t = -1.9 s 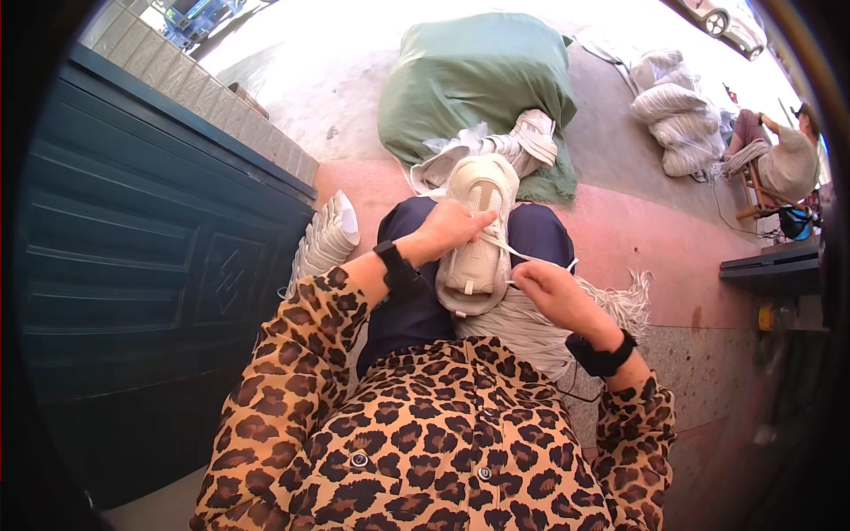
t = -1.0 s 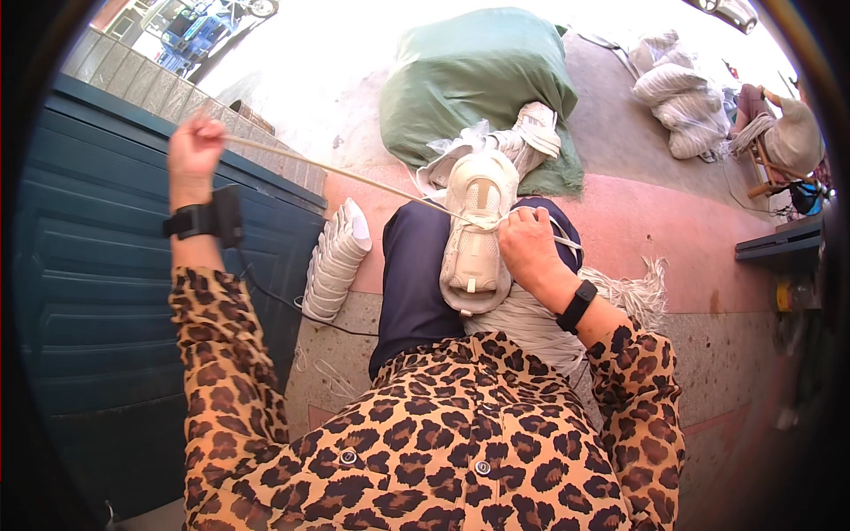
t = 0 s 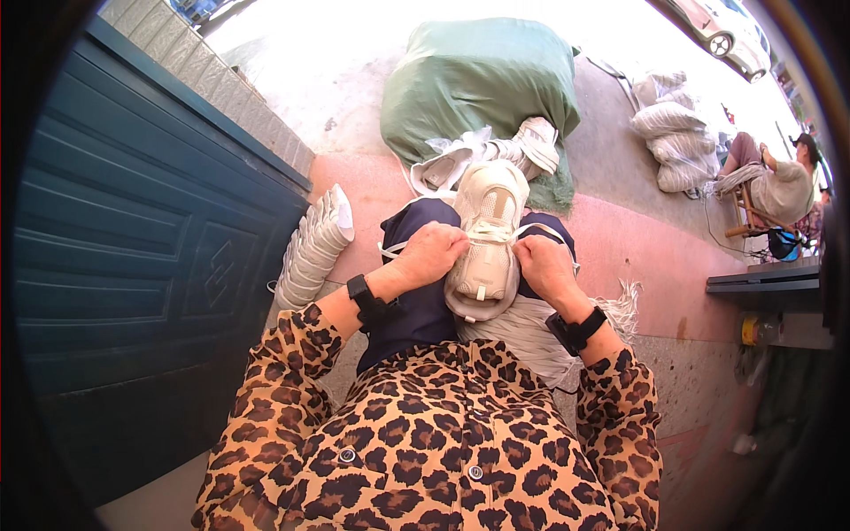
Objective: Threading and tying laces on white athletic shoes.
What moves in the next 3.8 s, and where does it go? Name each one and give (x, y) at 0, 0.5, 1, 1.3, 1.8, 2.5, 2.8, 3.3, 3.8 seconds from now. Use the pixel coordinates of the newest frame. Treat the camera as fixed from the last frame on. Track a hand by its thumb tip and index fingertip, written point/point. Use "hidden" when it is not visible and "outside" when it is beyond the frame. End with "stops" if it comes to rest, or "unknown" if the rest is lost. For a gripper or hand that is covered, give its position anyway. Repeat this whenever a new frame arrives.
cream-white athletic shoe upper: (486, 239) (487, 239) (486, 240) (485, 239) (483, 237) (470, 246) (484, 269) (475, 252) (475, 235)
flat white shoelace: (489, 235) (489, 231) (490, 233) (490, 232) (489, 233) (530, 222) (559, 244) (583, 275) (522, 255)
left hand: (466, 242)/(461, 244) (457, 237)/(453, 240) (462, 235)/(454, 239) (468, 232)/(458, 230) (469, 247)/(462, 234) (508, 213)/(506, 201) (531, 240)/(532, 217) (530, 228)/(526, 210) (459, 222)/(465, 213)
right hand: (516, 250)/(519, 252) (510, 260)/(521, 261) (516, 257)/(519, 257) (514, 256)/(516, 255) (513, 257)/(518, 253) (511, 251)/(517, 250) (513, 264)/(509, 254) (774, 248)/(743, 258) (656, 217)/(647, 215)

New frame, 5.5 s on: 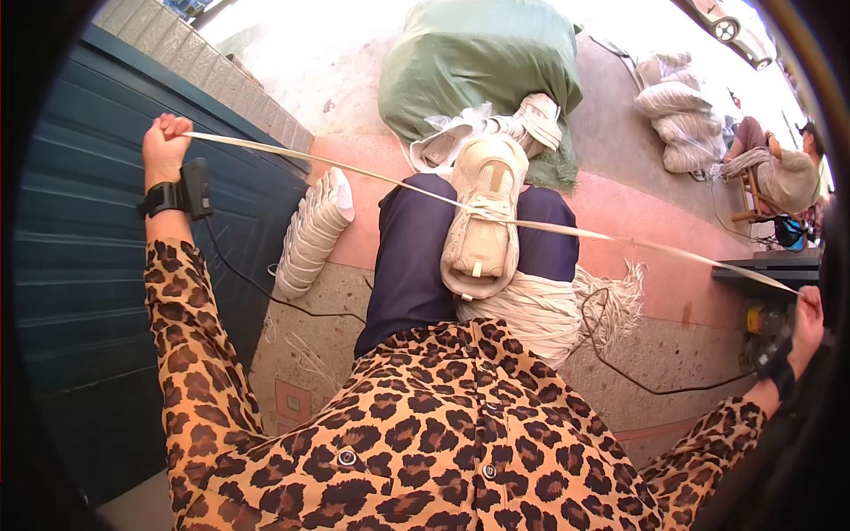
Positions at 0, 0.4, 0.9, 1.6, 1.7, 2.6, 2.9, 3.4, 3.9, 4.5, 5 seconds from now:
cream-white athletic shoe upper: (485, 215) (491, 217) (488, 215) (489, 217) (488, 216) (490, 215) (484, 241) (490, 219) (489, 214) (492, 203) (494, 213)
flat white shoelace: (486, 212) (501, 224) (490, 211) (490, 209) (490, 208) (492, 211) (528, 213) (510, 201) (522, 234) (491, 206) (502, 215)
left hand: (193, 106)/(194, 116) (481, 214)/(484, 197) (457, 222)/(452, 215) (451, 218)/(449, 218) (449, 216)/(449, 217) (466, 233)/(458, 224) (513, 208)/(513, 181) (535, 175)/(528, 161) (473, 192)/(482, 172) (455, 205)/(454, 200) (460, 200)/(458, 203)
right hand: (812, 294)/(812, 300) (538, 231)/(532, 236) (528, 243)/(528, 241) (521, 239)/(518, 229) (521, 235)/(522, 228) (510, 244)/(522, 237) (514, 241)/(513, 233) (510, 233)/(512, 221) (821, 214)/(819, 251) (471, 225)/(477, 223) unknown

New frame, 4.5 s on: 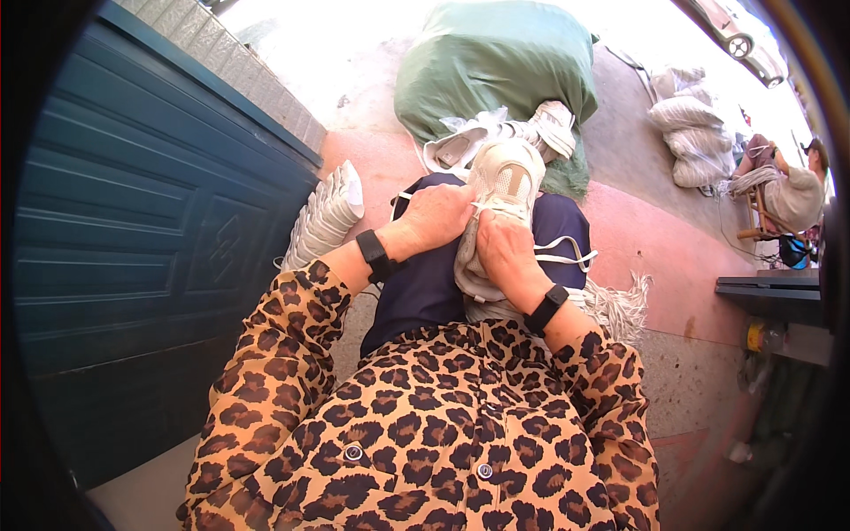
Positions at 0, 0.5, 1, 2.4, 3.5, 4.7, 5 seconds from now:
cream-white athletic shoe upper: (502, 208) (506, 218) (499, 228) (500, 220) (498, 219) stops
flat white shoelace: (505, 211) (517, 221) (534, 234) (507, 217) (508, 218) (498, 219) (500, 221)
left hand: (469, 209)/(467, 203) (473, 203)/(470, 206) (510, 232)/(505, 237) (485, 234)/(479, 233) (499, 232)/(496, 213) (483, 260)/(483, 256) (480, 223)/(487, 209)

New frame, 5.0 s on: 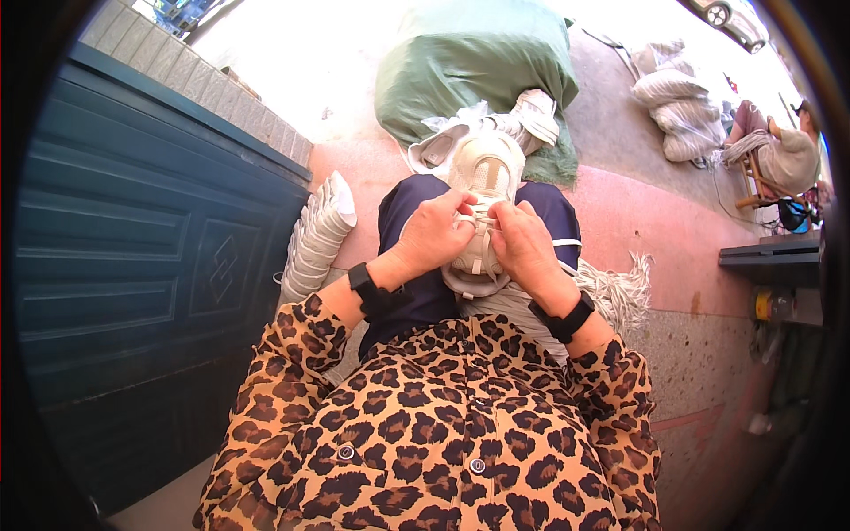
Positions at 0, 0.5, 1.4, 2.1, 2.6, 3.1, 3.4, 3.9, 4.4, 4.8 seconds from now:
flat white shoelace: (482, 212) (491, 210) (488, 214) (484, 212) (485, 209) (487, 211) (492, 211) (500, 206) (530, 236) (490, 207)
left hand: (461, 217)/(467, 202) (470, 221)/(483, 196) (172, 206)/(175, 200) (441, 234)/(444, 230) (451, 221)/(448, 220) (465, 236)/(455, 226) (475, 210)/(470, 197) (526, 180)/(522, 164) (489, 184)/(500, 151) (457, 211)/(469, 173)
right hand: (499, 229)/(495, 215) (491, 253)/(483, 239) (713, 327)/(710, 333) (521, 251)/(521, 249) (523, 231)/(523, 228) (510, 240)/(522, 241) (516, 242)/(518, 238) (512, 240)/(510, 232) unknown

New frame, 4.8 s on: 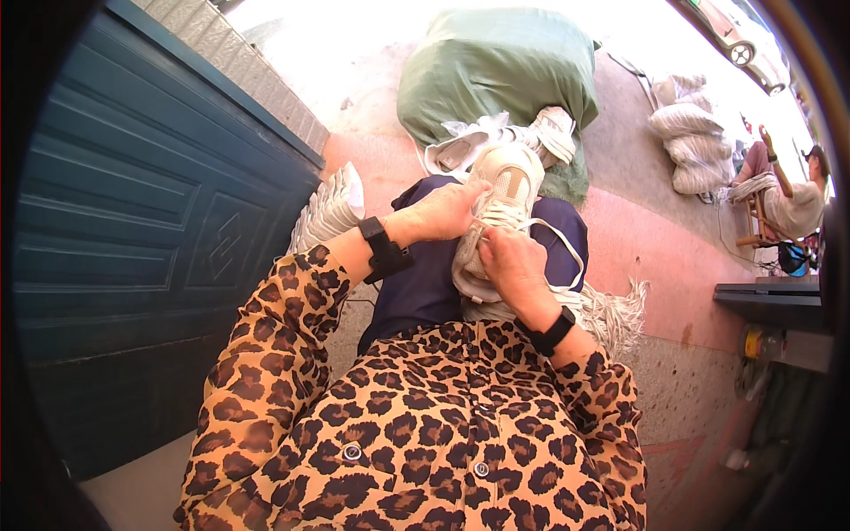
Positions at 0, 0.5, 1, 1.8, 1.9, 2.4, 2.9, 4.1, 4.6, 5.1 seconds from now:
flat white shoelace: (505, 218) (504, 217) (564, 226) (500, 221) (500, 223) (499, 219) (502, 220) (517, 240) (500, 222) (503, 227)
left hand: (472, 217)/(488, 182) (483, 214)/(483, 193) (532, 250)/(541, 233) (467, 216)/(467, 225) (466, 225)/(464, 231) (459, 236)/(456, 234) (473, 252)/(461, 238) (481, 209)/(472, 207) (444, 241)/(449, 230) (452, 222)/(451, 218)

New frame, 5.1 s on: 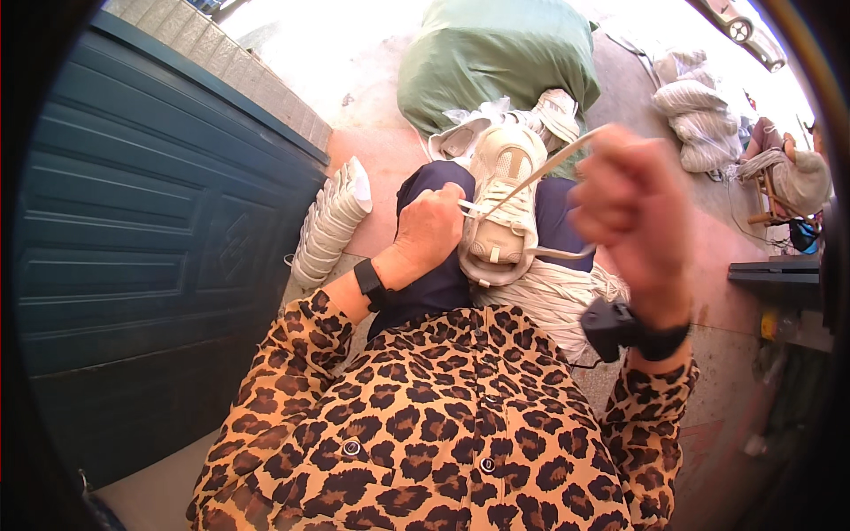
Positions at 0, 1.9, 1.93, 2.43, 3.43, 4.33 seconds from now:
cream-white athletic shoe upper: (503, 204) (506, 208) (507, 207) (505, 204) (507, 201) (499, 183)
flat white shoelace: (507, 208) (506, 208) (507, 207) (505, 207) (507, 201) (489, 172)
left hand: (458, 208)/(457, 203) (462, 229)/(458, 228) (462, 229)/(458, 228) (464, 222)/(454, 227) (483, 231)/(487, 225) (475, 251)/(480, 233)
right hand: (613, 156)/(621, 196) (535, 249)/(536, 235) (535, 249)/(537, 235) (532, 240)/(538, 243) (523, 241)/(521, 239) (548, 243)/(553, 233)

